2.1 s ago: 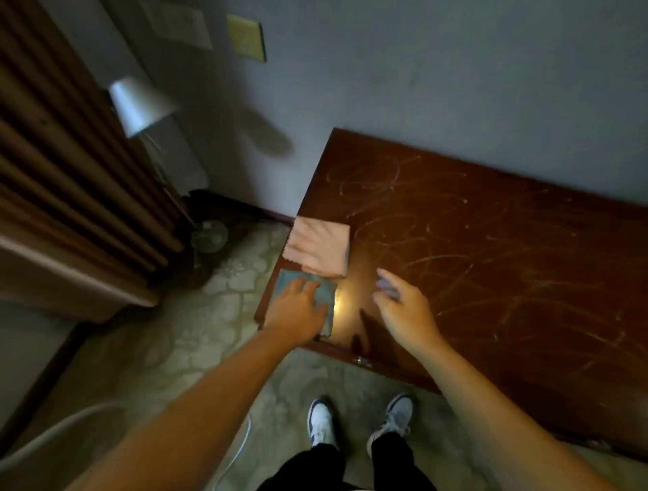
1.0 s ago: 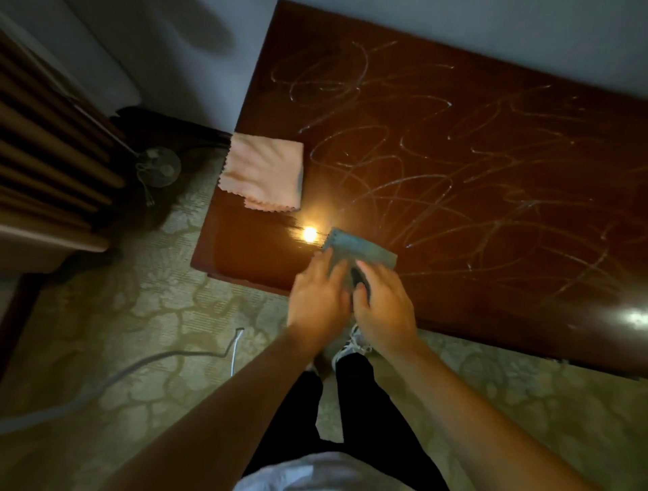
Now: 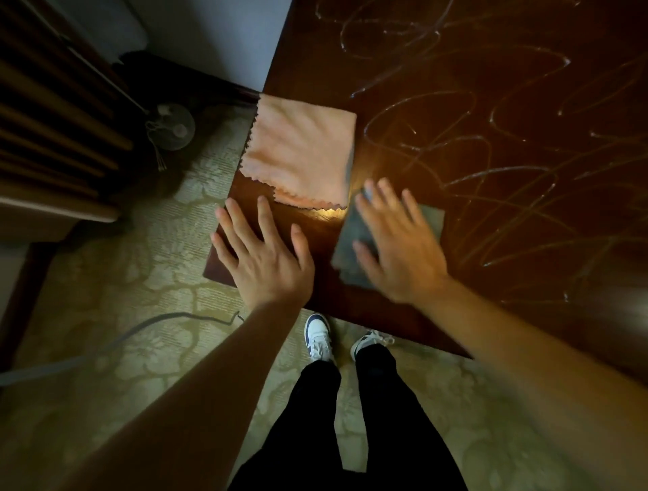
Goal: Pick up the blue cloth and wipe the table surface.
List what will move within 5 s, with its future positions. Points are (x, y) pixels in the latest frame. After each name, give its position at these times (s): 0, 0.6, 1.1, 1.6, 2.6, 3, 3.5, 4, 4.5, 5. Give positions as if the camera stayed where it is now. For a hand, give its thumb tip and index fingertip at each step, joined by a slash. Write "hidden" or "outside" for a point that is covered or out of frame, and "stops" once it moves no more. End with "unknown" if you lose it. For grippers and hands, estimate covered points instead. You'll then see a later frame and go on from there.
blue cloth: (389, 246) (447, 223) (462, 243) (487, 244) (415, 168) (393, 205) (402, 165) (377, 131) (321, 109) (297, 82)
pink cloth: (301, 152) (301, 152) (301, 152) (301, 152) (301, 152) (301, 152) (294, 163) (296, 230) (304, 241) (304, 241)
left hand: (289, 226)/(255, 200) (289, 225)/(256, 200) (288, 226)/(255, 200) (288, 226)/(253, 200) (291, 230)/(257, 202) (292, 229)/(258, 206) (323, 107)/(294, 79) (301, 150)/(270, 121) (264, 125)/(249, 119) (264, 121)/(254, 124)
right hand: (355, 237)/(361, 192) (418, 214)/(437, 169) (433, 232)/(454, 188) (454, 232)/(480, 192) (384, 160)/(406, 116) (358, 197)/(372, 151) (365, 158)/(381, 113) (339, 136)/(350, 84) (282, 112)/(284, 69) (263, 86)/(258, 42)

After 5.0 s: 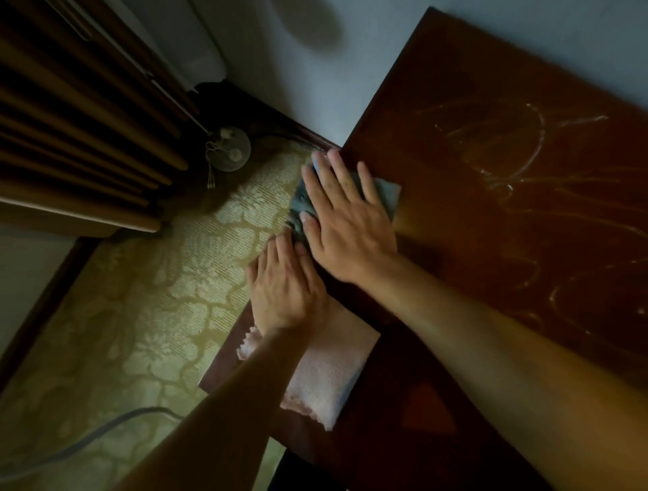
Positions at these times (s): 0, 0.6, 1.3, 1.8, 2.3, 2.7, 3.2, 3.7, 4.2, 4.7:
blue cloth: (342, 208) (355, 178) (378, 168) (402, 155) (424, 102) (430, 63) (430, 123) (450, 149) (472, 164) (492, 179)
left hand: (298, 245)/(290, 234) (296, 249)/(290, 235) (304, 245)/(289, 228) (337, 146)/(331, 140) (349, 133)/(348, 151) (354, 128)/(350, 152) (356, 130)/(350, 151) (358, 133)/(349, 152) (363, 133)/(346, 152) (365, 131)/(345, 143)
right hand: (305, 209)/(313, 160) (313, 164)/(319, 122) (340, 154)/(358, 109) (363, 151)/(384, 105) (391, 85)/(411, 44) (392, 47)/(406, 8) (394, 114)/(404, 73) (412, 141)/(421, 99) (433, 155)/(444, 115) (454, 167)/(466, 125)

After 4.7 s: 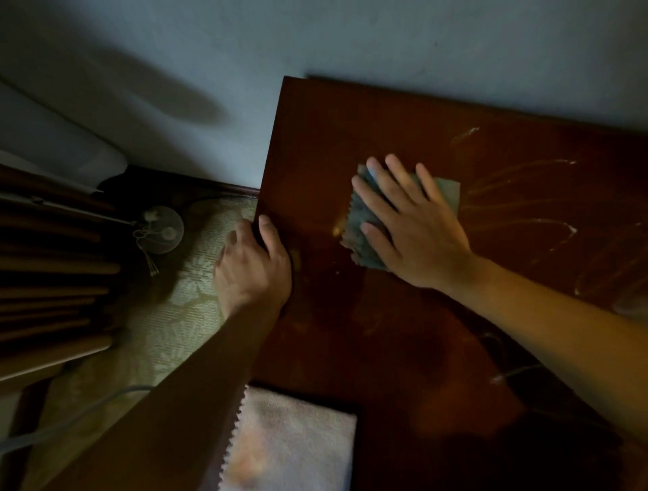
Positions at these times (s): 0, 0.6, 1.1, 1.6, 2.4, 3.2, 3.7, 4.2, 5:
blue cloth: (401, 220) (425, 192) (460, 164) (482, 169) (493, 231) (550, 167) (539, 200) (508, 211) (414, 313)
left hand: (265, 216)/(254, 224) (277, 230)/(260, 208) (399, 260)/(380, 231) (402, 259)/(380, 228) (403, 259)/(381, 228) (403, 258)/(381, 227) (402, 257)/(381, 228) (396, 258)/(381, 227) (351, 261)/(350, 230)
right hand: (362, 221)/(359, 175) (388, 189)/(385, 148) (427, 161)/(423, 119) (447, 164)/(444, 123) (457, 230)/(451, 185) (517, 153)/(523, 110) (507, 189)/(512, 145) (475, 201)/(482, 158) (378, 324)/(364, 273)

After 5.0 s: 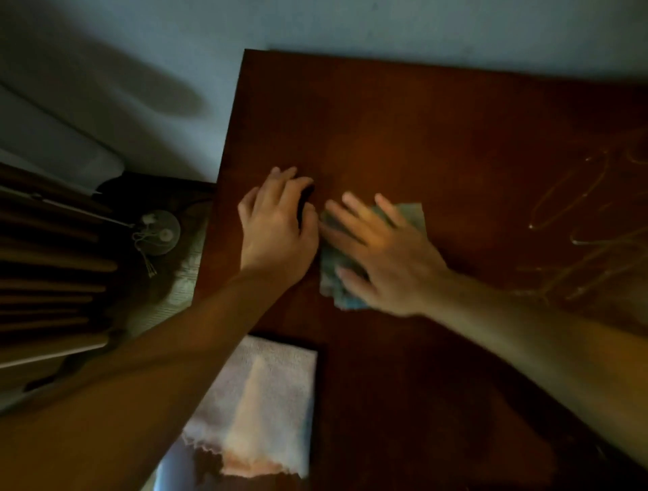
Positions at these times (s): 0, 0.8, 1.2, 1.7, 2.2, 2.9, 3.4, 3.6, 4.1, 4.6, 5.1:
blue cloth: (373, 255) (380, 319) (466, 276) (504, 284) (513, 252) (507, 273) (532, 242) (539, 137) (563, 122) (586, 127) (603, 132)
left hand: (306, 204)/(307, 180) (352, 217)/(357, 200) (414, 227)/(421, 212) (443, 233)/(437, 208) (447, 235)/(436, 210) (444, 226)/(435, 213) (486, 190)/(470, 170) (482, 194)/(466, 175) (480, 198)/(463, 177) (482, 198)/(464, 174) (490, 195)/(467, 169)
right hand: (337, 266)/(324, 222) (342, 318)/(341, 270) (427, 266)/(435, 219) (468, 271)/(478, 226) (475, 240)/(488, 195) (466, 266)/(474, 220) (492, 236)/(482, 198) (510, 130)/(507, 90) (534, 110)/(528, 76) (558, 116)/(558, 80) (574, 117)/(583, 81)

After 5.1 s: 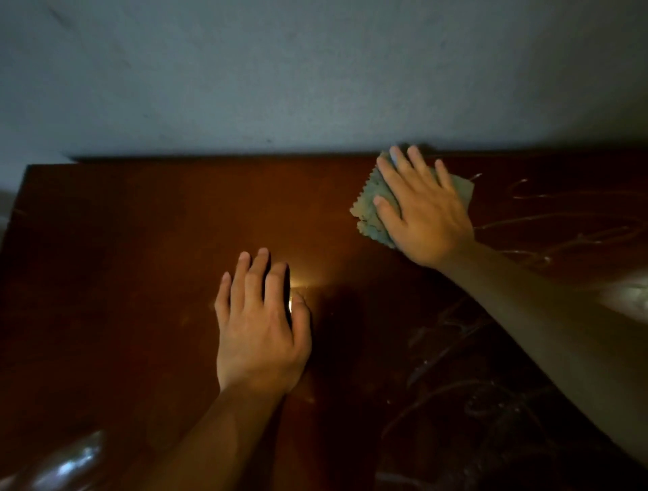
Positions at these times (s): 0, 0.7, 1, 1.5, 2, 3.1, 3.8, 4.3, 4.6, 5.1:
blue cloth: (412, 205) (469, 211) (400, 229) (393, 306) (402, 319) (404, 391) outside outside outside outside
left hand: (296, 295)/(279, 264) (296, 292)/(281, 260) (296, 293)/(282, 260) (297, 294)/(282, 259) (316, 307)/(303, 267) (316, 401)/(313, 348) (316, 403)/(311, 349) (319, 410)/(317, 358) (326, 431)/(334, 383) (392, 460)/(401, 407)
right hand: (378, 196)/(386, 157) (436, 192)/(458, 156) (364, 226)/(374, 181) (352, 309)/(347, 256) (360, 318)/(361, 265) (366, 373)/(383, 323) outside outside outside outside

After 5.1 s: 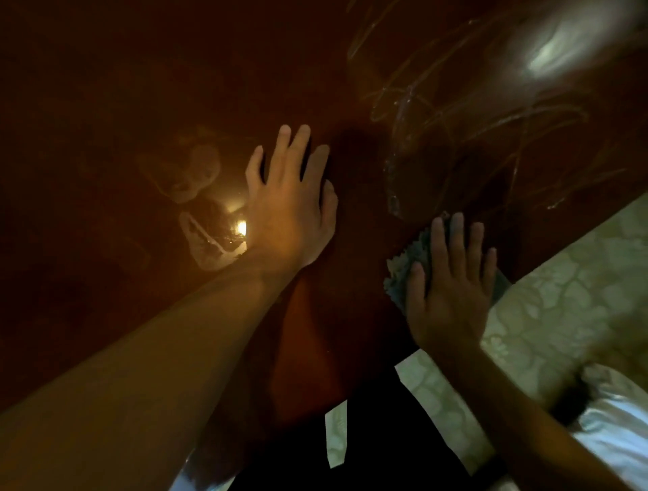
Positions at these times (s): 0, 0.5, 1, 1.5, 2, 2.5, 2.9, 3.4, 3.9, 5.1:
blue cloth: (447, 277) (437, 279) (454, 219) (455, 210) (452, 174) (447, 139) (467, 99) (463, 84) (458, 65) (364, 32)
left hand: (325, 177)/(318, 142) (327, 179)/(317, 145) (326, 180)/(315, 144) (326, 180)/(316, 146) (327, 181)/(315, 146) (324, 180)/(315, 146) (326, 180)/(317, 146) (326, 178)/(314, 144) (327, 176)/(312, 143) (305, 17)/outside
right hand: (420, 261)/(447, 221) (409, 256)/(444, 219) (428, 191)/(468, 160) (425, 185)/(465, 151) (426, 146)/(465, 114) (417, 115)/(458, 78) (448, 65)/(485, 31) (442, 51)/(477, 16) (433, 29)/outside outside

